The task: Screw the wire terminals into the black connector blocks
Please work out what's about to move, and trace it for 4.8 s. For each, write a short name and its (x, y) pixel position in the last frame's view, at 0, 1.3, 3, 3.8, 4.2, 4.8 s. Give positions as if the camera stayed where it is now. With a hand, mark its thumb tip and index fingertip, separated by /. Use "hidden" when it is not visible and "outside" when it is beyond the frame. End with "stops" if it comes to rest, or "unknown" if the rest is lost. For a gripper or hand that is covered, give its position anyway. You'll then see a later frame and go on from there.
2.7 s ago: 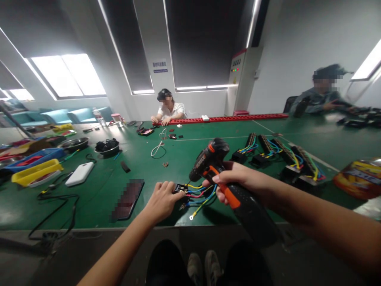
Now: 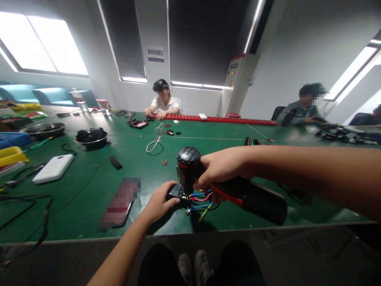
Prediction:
black and orange cordless drill: (219, 186) (216, 179) (268, 188) (278, 190) stops
right hand: (196, 190)/(193, 186) (199, 191)/(201, 187) (272, 189)/(265, 179) (196, 181)/(194, 180) (193, 186)/(193, 192) (195, 185)/(198, 191)

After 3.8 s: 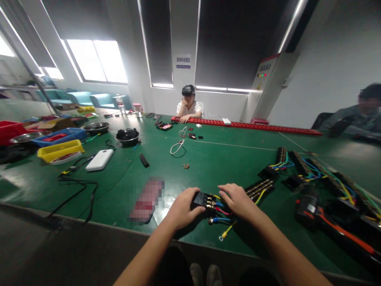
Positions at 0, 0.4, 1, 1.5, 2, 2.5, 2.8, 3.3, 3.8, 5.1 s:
black and orange cordless drill: (327, 221) (327, 221) (327, 221) (327, 221) (327, 221) (327, 221) (327, 221) (327, 221) (327, 221) outside
left hand: (203, 209)/(201, 192) (203, 209)/(202, 192) (202, 208)/(201, 192) (202, 207)/(203, 193) (201, 207)/(206, 197) stops
right hand: (221, 192)/(217, 189) (217, 196)/(216, 202) (219, 196)/(222, 202) (218, 198)/(220, 203) (216, 199)/(218, 203) (215, 199)/(217, 203) (215, 200)/(217, 204) (216, 201)/(218, 205) (239, 202)/(236, 193) outside/(372, 166)

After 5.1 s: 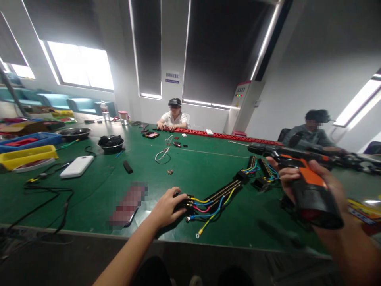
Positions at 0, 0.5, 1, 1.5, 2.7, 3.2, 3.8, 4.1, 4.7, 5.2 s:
black and orange cordless drill: (301, 171) (234, 190) (228, 191) (219, 177) (210, 168) (210, 168) (227, 171) (260, 190) (265, 212) (268, 213)
left hand: (184, 209)/(188, 198) (184, 209)/(188, 198) (184, 209)/(189, 197) (184, 209)/(189, 197) (183, 211)/(180, 188) (184, 211)/(179, 189) (183, 210)/(181, 192) stops
right hand: (302, 162)/(284, 162) (224, 184)/(217, 182) (217, 185)/(213, 184) (209, 175)/(205, 175) (208, 183)/(205, 180) (207, 182)/(205, 178) (222, 183)/(220, 180) (261, 197)/(251, 189) (262, 214)/(263, 197) (213, 214)/(210, 210)

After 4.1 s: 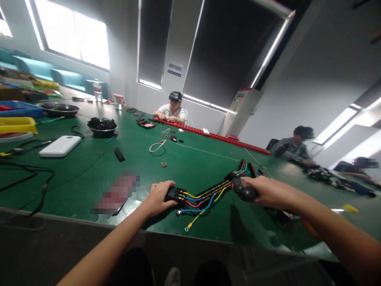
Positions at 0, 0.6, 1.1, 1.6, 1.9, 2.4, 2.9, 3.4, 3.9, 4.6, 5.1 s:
black and orange cordless drill: (253, 191) (251, 212) (254, 213) (254, 213) (254, 213) (254, 213) (254, 213) (254, 213) (249, 211) (280, 182) (228, 188)
left hand: (175, 202)/(176, 186) (175, 202)/(175, 187) (175, 201)/(176, 186) (174, 200)/(178, 187) (174, 199)/(179, 188) (173, 200)/(180, 195) stops
right hand: (252, 198)/(243, 190) (247, 213)/(250, 198) (204, 209)/(201, 206) (192, 205)/(192, 207) (192, 196)/(191, 200) (192, 196)/(191, 201) (191, 197)/(191, 201) (205, 199)/(204, 195) (248, 218)/(249, 200) (268, 177)/(257, 175) (219, 184)/(214, 180)

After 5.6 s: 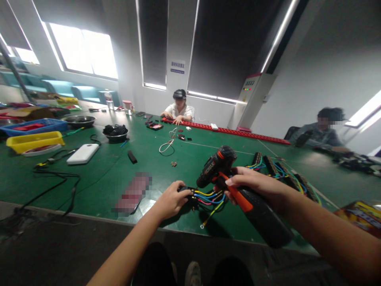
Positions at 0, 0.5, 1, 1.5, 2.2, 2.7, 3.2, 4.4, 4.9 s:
black and orange cordless drill: (233, 188) (234, 172) (222, 171) (225, 171) (274, 201) (264, 208) (271, 211) stops
left hand: (185, 199)/(192, 194) (184, 199)/(193, 193) (184, 199)/(185, 186) (184, 199)/(184, 186) (185, 199)/(187, 187) (185, 198)/(187, 187) (193, 209)/(194, 208) (197, 210)/(199, 201) (182, 200)/(186, 196)
right hand: (226, 183)/(223, 179) (224, 178)/(217, 174) (208, 182)/(210, 177) (214, 180)/(215, 175) (277, 208)/(263, 189) (262, 209)/(262, 194) (208, 217)/(207, 216) (208, 202)/(207, 206) (202, 197)/(202, 199)

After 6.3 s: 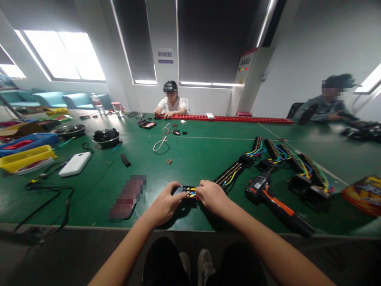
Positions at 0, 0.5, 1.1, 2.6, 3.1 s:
black and orange cordless drill: (272, 199) (272, 199) (272, 199) (236, 195) (233, 194)
right hand: (197, 193)/(199, 196) (197, 195)/(198, 197) (221, 192)/(218, 185) (230, 188)/(228, 187) (228, 189)/(227, 184)

